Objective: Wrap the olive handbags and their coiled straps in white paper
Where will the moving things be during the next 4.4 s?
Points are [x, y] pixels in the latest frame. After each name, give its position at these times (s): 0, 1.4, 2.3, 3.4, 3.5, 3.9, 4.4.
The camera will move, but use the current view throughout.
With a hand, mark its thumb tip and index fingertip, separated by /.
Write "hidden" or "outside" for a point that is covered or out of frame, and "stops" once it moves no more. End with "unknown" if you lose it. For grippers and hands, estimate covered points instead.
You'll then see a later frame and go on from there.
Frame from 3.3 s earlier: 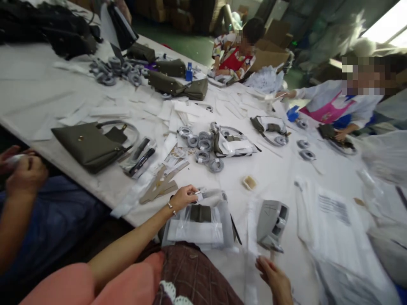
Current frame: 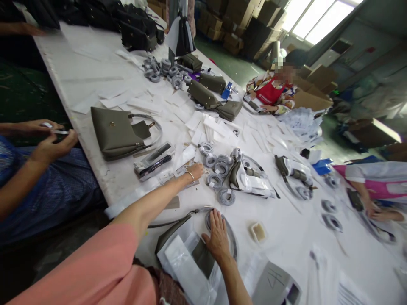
small white paper strip: hidden [194, 244] [198, 237] [207, 239] [207, 239] [200, 235] [199, 213]
left hand: [205, 172]/[204, 173] [201, 243]/[203, 237] [200, 237]/[189, 247] [193, 213]/[198, 214] [194, 212]/[198, 214] [193, 208]/[192, 211] [193, 201]/[189, 205]
right hand: [208, 235]/[211, 213] [192, 252]/[191, 258] [205, 240]/[201, 247] [196, 218]/[198, 220] [196, 216]/[199, 223] [197, 210]/[197, 219] [197, 216]/[199, 208]

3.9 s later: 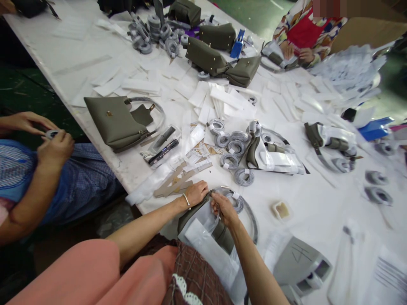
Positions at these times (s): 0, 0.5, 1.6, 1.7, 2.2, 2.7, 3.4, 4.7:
small white paper strip: [217, 217] [213, 197] [205, 191] [203, 190] [204, 196] [202, 193] [202, 191] [226, 191]
left hand: [207, 191]/[207, 193] [206, 184]/[203, 188] [207, 183]/[203, 186] [207, 182]/[203, 186] [204, 193]/[206, 193] [196, 192]/[202, 193] [199, 191]/[197, 187] [220, 191]/[224, 191]
right hand: [212, 193]/[213, 202] [211, 200]/[214, 191] unknown

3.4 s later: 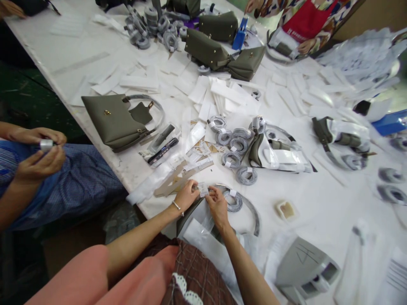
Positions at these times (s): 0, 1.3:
small white paper strip: [203, 190] [228, 191]
left hand: [200, 191]/[198, 186] [221, 190]/[225, 191]
right hand: [207, 194]/[209, 188] [215, 215]/[214, 208]

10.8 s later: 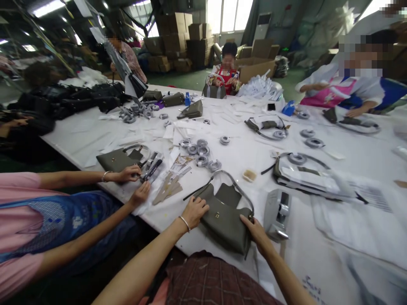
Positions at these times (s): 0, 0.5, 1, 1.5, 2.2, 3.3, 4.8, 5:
olive handbag with gold clasp: [223, 220] [212, 208] [208, 209] [201, 207] [202, 203] [212, 208] hidden [206, 205]
left hand: [200, 217]/[207, 209] [200, 225]/[206, 204] [194, 213]/[203, 207] [195, 224]/[203, 205] [196, 215]/[207, 211] [197, 224]/[207, 212] [151, 191]/[157, 184] [184, 206]/[192, 201]
right hand: [241, 214]/[242, 214] [217, 208]/[216, 200] [213, 209]/[209, 213] [210, 208]/[205, 207] [218, 201]/[217, 198] [224, 175]/[225, 176] unknown

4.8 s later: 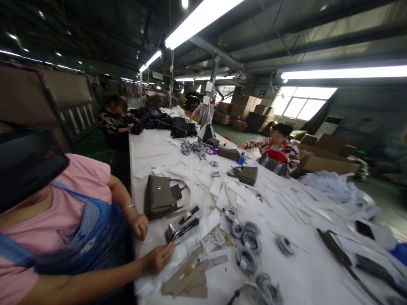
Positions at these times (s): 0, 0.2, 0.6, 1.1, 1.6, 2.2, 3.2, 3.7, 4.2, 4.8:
left hand: [173, 259]/[185, 256] outside outside outside outside outside outside outside outside outside

